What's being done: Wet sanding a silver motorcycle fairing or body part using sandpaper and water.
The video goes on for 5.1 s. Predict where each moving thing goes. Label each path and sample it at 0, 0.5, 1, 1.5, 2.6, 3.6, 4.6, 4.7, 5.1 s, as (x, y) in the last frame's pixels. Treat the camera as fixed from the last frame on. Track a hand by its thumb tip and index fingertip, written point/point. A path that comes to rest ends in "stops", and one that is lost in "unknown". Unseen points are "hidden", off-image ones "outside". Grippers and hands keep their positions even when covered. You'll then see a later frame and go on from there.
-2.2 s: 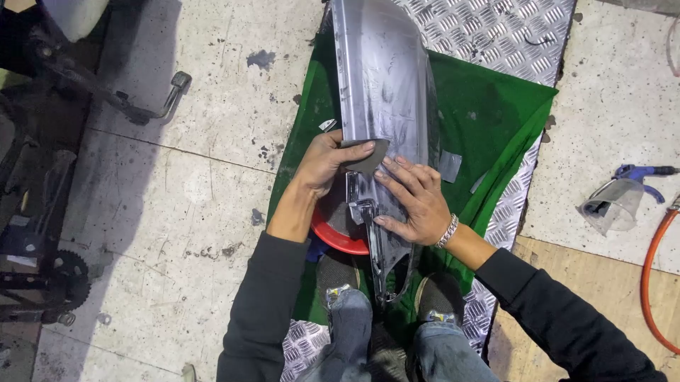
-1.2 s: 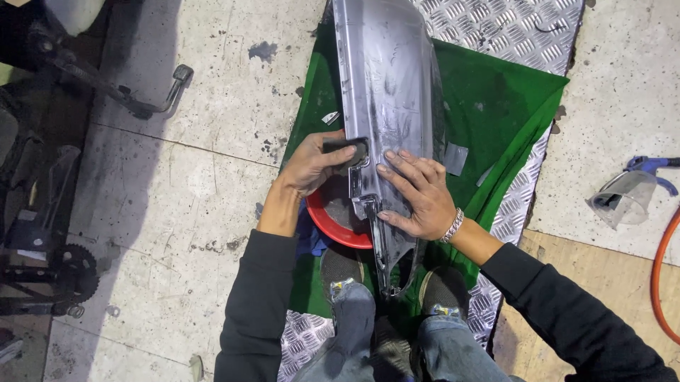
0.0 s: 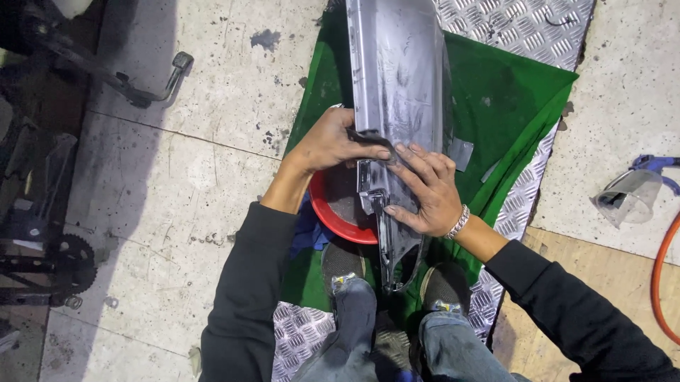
dark gray sandpaper piece: (372, 143) (359, 141) (357, 142) (356, 143) (354, 141) (355, 140) (363, 140) stops
left hand: (391, 155)/(381, 142) (377, 153)/(366, 143) (380, 157)/(380, 145) (382, 153)/(376, 143) (378, 151)/(378, 136) (385, 153)/(376, 138) (389, 150)/(376, 140) stops

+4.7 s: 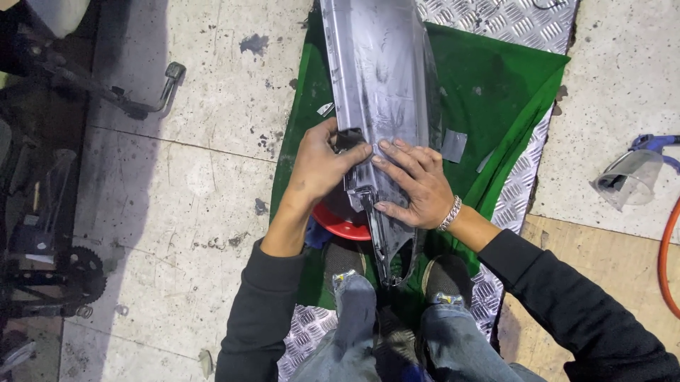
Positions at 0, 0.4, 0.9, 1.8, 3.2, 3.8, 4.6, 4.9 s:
dark gray sandpaper piece: (347, 139) (345, 138) (343, 138) (349, 128) (347, 125) (339, 133) (340, 129) (341, 123)
left hand: (374, 145)/(360, 138) (372, 143)/(355, 138) (370, 136)/(355, 140) (371, 122)/(350, 137) (370, 123)/(339, 129) (363, 126)/(346, 129) (362, 122)/(342, 125) (369, 121)/(348, 126)

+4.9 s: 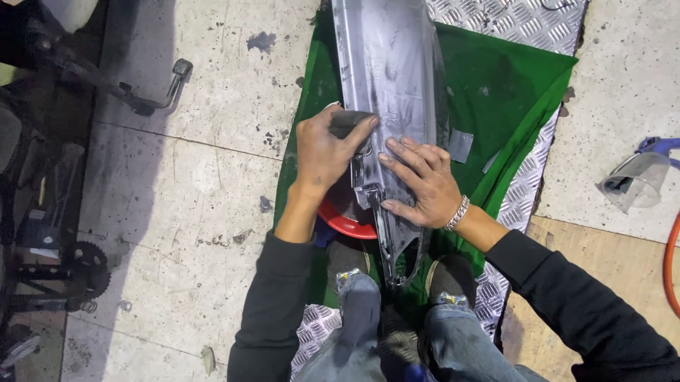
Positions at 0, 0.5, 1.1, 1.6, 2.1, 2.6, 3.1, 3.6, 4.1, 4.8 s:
dark gray sandpaper piece: (352, 122) (353, 134) (355, 148) (351, 151) (327, 157) (315, 175) (365, 183) (365, 189) (375, 190) (366, 165)
left hand: (381, 120)/(359, 125) (348, 175)/(348, 163) (378, 158)/(353, 143) (379, 150)/(362, 145) (339, 165)/(336, 150) (332, 162)/(330, 153) (364, 188)/(352, 164) (330, 191)/(356, 172) (329, 194)/(355, 175) (341, 183)/(361, 172)
right hand: (381, 205)/(378, 159) (382, 206)/(381, 157) (381, 204)/(381, 158) (380, 205)/(384, 155) (380, 204)/(385, 153) (389, 197)/(399, 162) (361, 227)/(370, 178) (366, 225)/(367, 183) (371, 227)/(376, 185) (371, 213)/(365, 157)

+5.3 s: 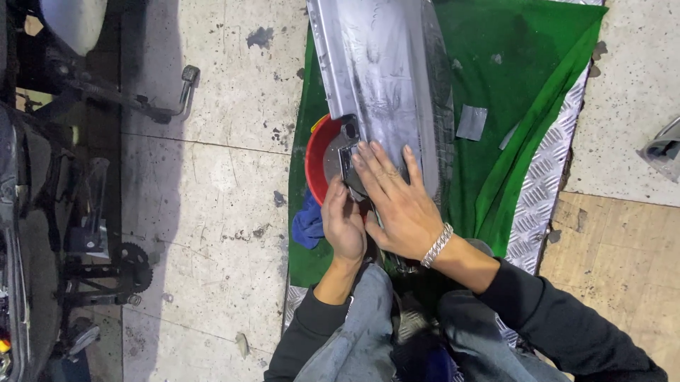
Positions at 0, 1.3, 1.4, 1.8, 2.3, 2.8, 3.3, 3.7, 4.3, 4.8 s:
dark gray sandpaper piece: (362, 175) (370, 165) (372, 152) (376, 156) (377, 157) (378, 161) (375, 144) (376, 154) (373, 136) (377, 137)
right hand: (369, 213)/(352, 158) (360, 214)/(361, 164) (360, 199)/(357, 151) (363, 206)/(358, 158) (360, 205)/(355, 159) (356, 206)/(350, 160) (356, 198)/(352, 150) (356, 208)/(353, 160) (353, 187)/(349, 140) (353, 190)/(351, 142)

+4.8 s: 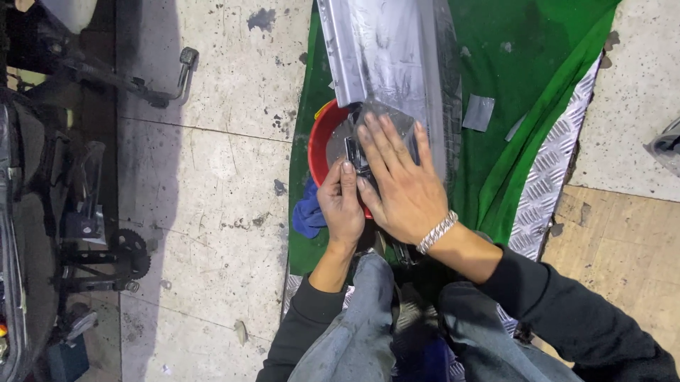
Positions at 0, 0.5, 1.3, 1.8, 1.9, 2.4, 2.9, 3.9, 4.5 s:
dark gray sandpaper piece: (385, 125) (384, 125) (381, 132) (394, 128) (393, 127) (398, 149) (396, 137) (391, 100) (392, 136)
right hand: (358, 179)/(358, 129) (362, 181)/(358, 131) (360, 180)/(352, 133) (364, 182)/(364, 130) (363, 181)/(363, 131) (367, 190)/(367, 138) (364, 178)/(364, 126) (351, 145)/(359, 91) (376, 172)/(373, 127)

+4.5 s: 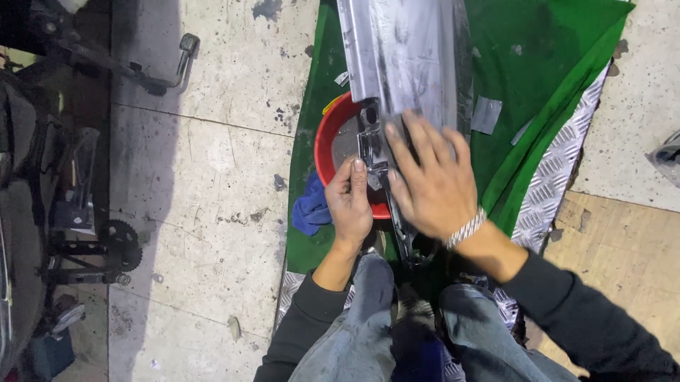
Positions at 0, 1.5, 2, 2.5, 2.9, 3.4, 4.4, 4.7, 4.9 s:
dark gray sandpaper piece: (407, 134) (403, 145) (383, 149) (393, 150) (391, 146) (380, 142) (381, 142) (380, 139) (388, 146)
right hand: (388, 170)/(388, 124) (384, 178)/(390, 152) (376, 182)/(369, 169) (387, 189)/(381, 160) (382, 202)/(376, 160) (388, 201)/(370, 160) (389, 205)/(370, 161) (381, 204)/(369, 156) (382, 210)/(377, 162)

